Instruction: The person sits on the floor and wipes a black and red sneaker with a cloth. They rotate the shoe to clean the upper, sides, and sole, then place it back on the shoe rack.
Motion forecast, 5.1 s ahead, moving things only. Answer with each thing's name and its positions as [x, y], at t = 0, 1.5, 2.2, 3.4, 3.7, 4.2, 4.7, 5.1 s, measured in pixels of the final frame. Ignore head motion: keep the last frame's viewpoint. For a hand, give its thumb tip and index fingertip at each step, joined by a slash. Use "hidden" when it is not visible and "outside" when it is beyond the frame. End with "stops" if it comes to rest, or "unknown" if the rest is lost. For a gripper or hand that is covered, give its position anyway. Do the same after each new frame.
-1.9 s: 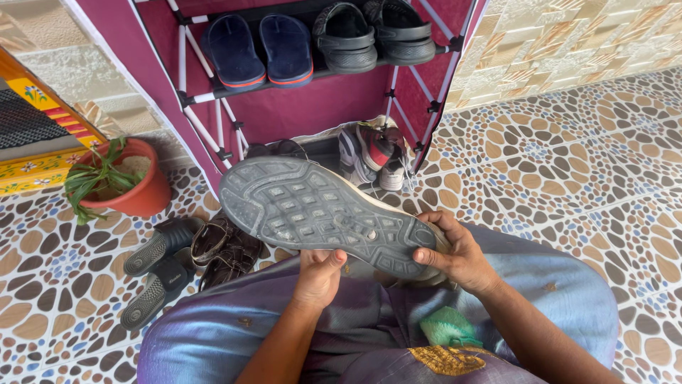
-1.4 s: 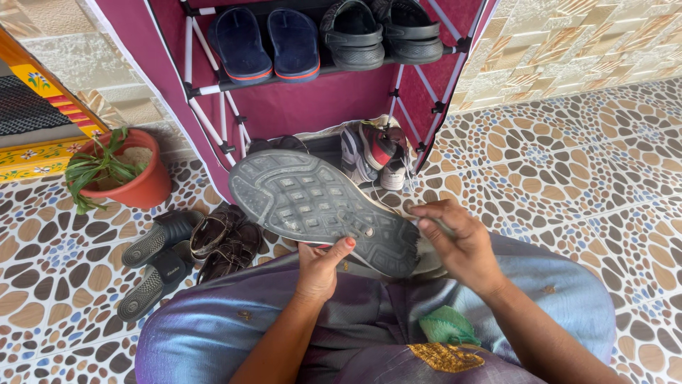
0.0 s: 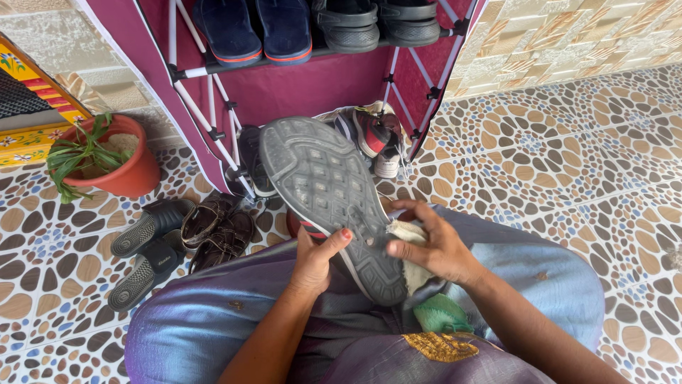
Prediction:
black and red sneaker with yellow laces: [332, 208] [344, 178] [364, 172] [345, 225] [336, 191] [333, 187] [338, 188] [351, 192]
off-white cleaning cloth: [412, 254] [401, 258] [406, 257] [375, 254] [376, 250] [392, 246] [421, 242] [389, 234]
left hand: [348, 233]/[339, 206] [366, 246]/[351, 234] [373, 237]/[366, 224] [352, 124]/[356, 93] [315, 187]/[295, 158] [346, 256]/[328, 211] [352, 255]/[334, 210] [363, 261]/[339, 210]
right hand: [390, 249]/[393, 210] [378, 266]/[400, 206] [379, 258]/[403, 210] [348, 245]/[353, 224] [351, 236]/[355, 213] [367, 239]/[358, 214] [416, 233]/[429, 209] [389, 227]/[383, 209]

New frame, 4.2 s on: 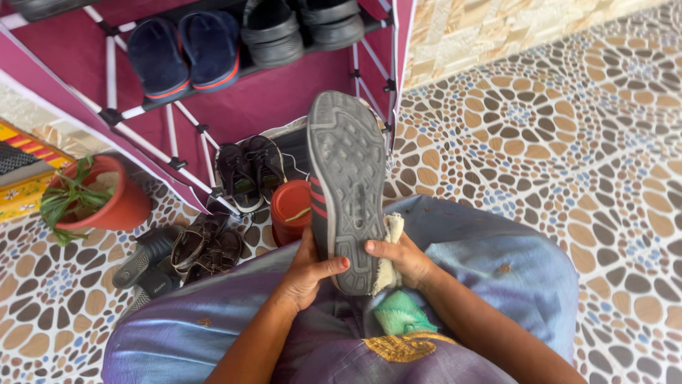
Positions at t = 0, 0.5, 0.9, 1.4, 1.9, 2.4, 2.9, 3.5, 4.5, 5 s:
black and red sneaker with yellow laces: [347, 192] [343, 201] [356, 206] [368, 201] [419, 193] [430, 191] [314, 191] [296, 172] [269, 213] [269, 213]
black and red sneaker with yellow laces: [387, 130] [387, 130] [387, 130] [387, 130] [387, 130] [387, 130] [387, 130] [387, 130] [387, 130] [305, 128]
off-white cleaning cloth: [390, 254] [420, 251] [390, 242] [393, 237] [396, 240] [398, 230] [419, 228] [404, 213] [386, 278] [380, 304]
left hand: [346, 262]/[328, 217] [351, 261]/[334, 216] [362, 268]/[338, 216] [363, 270]/[343, 217] [365, 273]/[346, 220] [363, 264]/[348, 226] [291, 233]/[269, 206] [309, 230]/[303, 209] [347, 205]/[344, 188] [319, 181]/[325, 162]
right hand: [367, 245]/[357, 221] [416, 242]/[429, 219] [390, 235]/[385, 217] [387, 225]/[393, 214] [391, 229]/[389, 219] [401, 232]/[401, 224] [422, 185]/[423, 180] [398, 174]/[400, 166] [389, 309]/[391, 246] [389, 335]/[393, 295]

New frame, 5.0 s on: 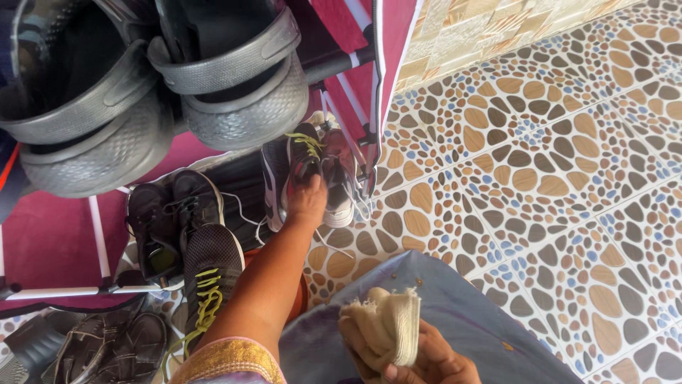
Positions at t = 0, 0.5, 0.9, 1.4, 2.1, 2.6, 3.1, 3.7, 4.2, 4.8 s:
black and red sneaker with yellow laces: [306, 155] [324, 215] hidden [323, 284] [305, 293] [285, 315] hidden hidden hidden [170, 295]
off-white cleaning cloth: [382, 329] [378, 297] [405, 276] [395, 275] [405, 301] [411, 242] [371, 252] [392, 245] [402, 251] [367, 267]
left hand: [318, 197]/[323, 179] [304, 220]/[296, 209] [311, 285]/[319, 252] [317, 272]/[329, 244] [356, 324]/[347, 258] [360, 335]/[344, 258] [346, 296]/[313, 232] [322, 258]/[300, 233] [322, 256]/[320, 257] [311, 271]/[340, 250]
right hand: [391, 361]/[395, 319] [402, 284]/[409, 259] [406, 239]/[384, 243] [378, 269]/[380, 217] [390, 306]/[391, 267] [412, 245]/[419, 216] [384, 277]/[370, 244] [383, 259]/[386, 227] [414, 252]/[409, 240] [395, 284]/[371, 265]

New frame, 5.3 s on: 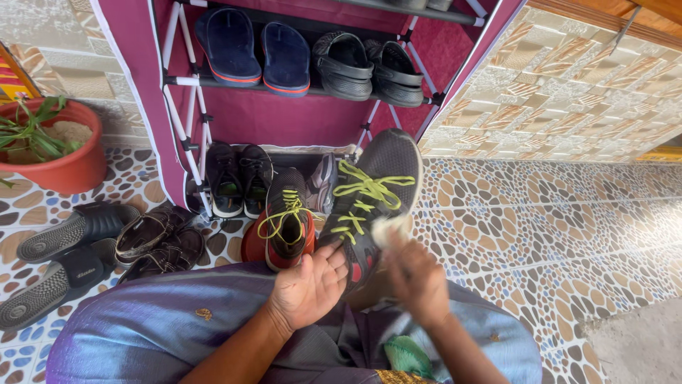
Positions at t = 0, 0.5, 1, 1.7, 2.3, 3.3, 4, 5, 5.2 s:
black and red sneaker with yellow laces: [371, 208] [376, 208] [373, 206] [359, 219] [352, 229] [345, 235] [349, 243] [349, 225] [348, 231]
off-white cleaning cloth: [388, 240] [389, 237] [372, 251] [388, 252] [348, 265] [388, 251] [419, 269] [411, 263] [412, 266]
left hand: [302, 256]/[351, 239] [301, 267]/[342, 246] [302, 267]/[352, 239] [341, 295]/[358, 242] [368, 329]/[361, 260] [362, 320]/[352, 265] [366, 312]/[351, 277] [353, 264]/[344, 245] [332, 252]/[336, 241]
right hand: [389, 256]/[394, 228] [388, 256]/[391, 230] [378, 276]/[371, 253] [390, 260]/[392, 232] [364, 288]/[356, 258] [395, 261]/[397, 227] [422, 238]/[429, 215] [401, 274]/[418, 238] [405, 273]/[416, 239]

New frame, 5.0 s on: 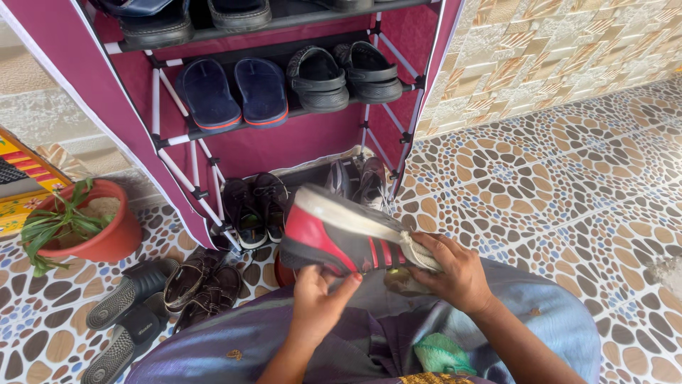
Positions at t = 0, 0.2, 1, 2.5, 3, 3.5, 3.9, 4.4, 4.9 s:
black and red sneaker with yellow laces: [346, 237] [347, 242] [339, 258] [345, 258] [346, 258] [345, 258] [349, 261] [349, 262] [333, 245]
off-white cleaning cloth: [418, 258] [418, 262] [379, 262] [389, 274] [381, 255] [383, 256] [376, 259] [368, 279] [387, 265]
left hand: [357, 275]/[345, 258] [336, 267]/[340, 255] [328, 275]/[354, 258] [334, 289]/[357, 266] [341, 286]/[354, 261] [339, 284]/[355, 261] [352, 290]/[359, 264] [367, 292]/[368, 267] [378, 298]/[369, 270]
right hand: [412, 272]/[417, 233] [414, 270]/[415, 234] [379, 269]/[379, 254] [383, 269]/[385, 256] [382, 269]/[383, 254] [383, 267]/[382, 254] [384, 276]/[381, 259] [384, 291]/[366, 272] [387, 288]/[368, 258]

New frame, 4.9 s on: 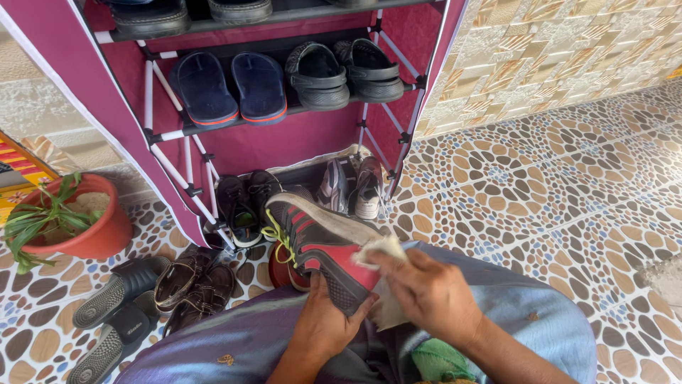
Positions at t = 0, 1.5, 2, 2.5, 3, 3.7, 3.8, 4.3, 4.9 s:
black and red sneaker with yellow laces: [328, 247] [330, 239] [322, 233] [324, 234] [328, 227] [324, 233] [323, 228] [326, 218] [339, 243]
off-white cleaning cloth: [384, 269] [368, 279] [379, 256] [375, 287] [377, 277] [379, 263] [372, 279] [372, 273] [382, 290]
left hand: [373, 302]/[364, 273] [368, 308]/[347, 265] [364, 316]/[356, 278] [365, 312]/[357, 281] [364, 318]/[360, 281] [365, 308]/[365, 272] [360, 312]/[360, 276] [354, 311]/[360, 286] [368, 301]/[363, 278]
right hand: [384, 292]/[364, 262] [374, 295]/[363, 261] [375, 280]/[369, 253] [377, 303]/[371, 276] [369, 270]/[355, 245] [375, 273]/[365, 248] [364, 283]/[354, 254] [365, 271]/[354, 247] [379, 308]/[369, 277]

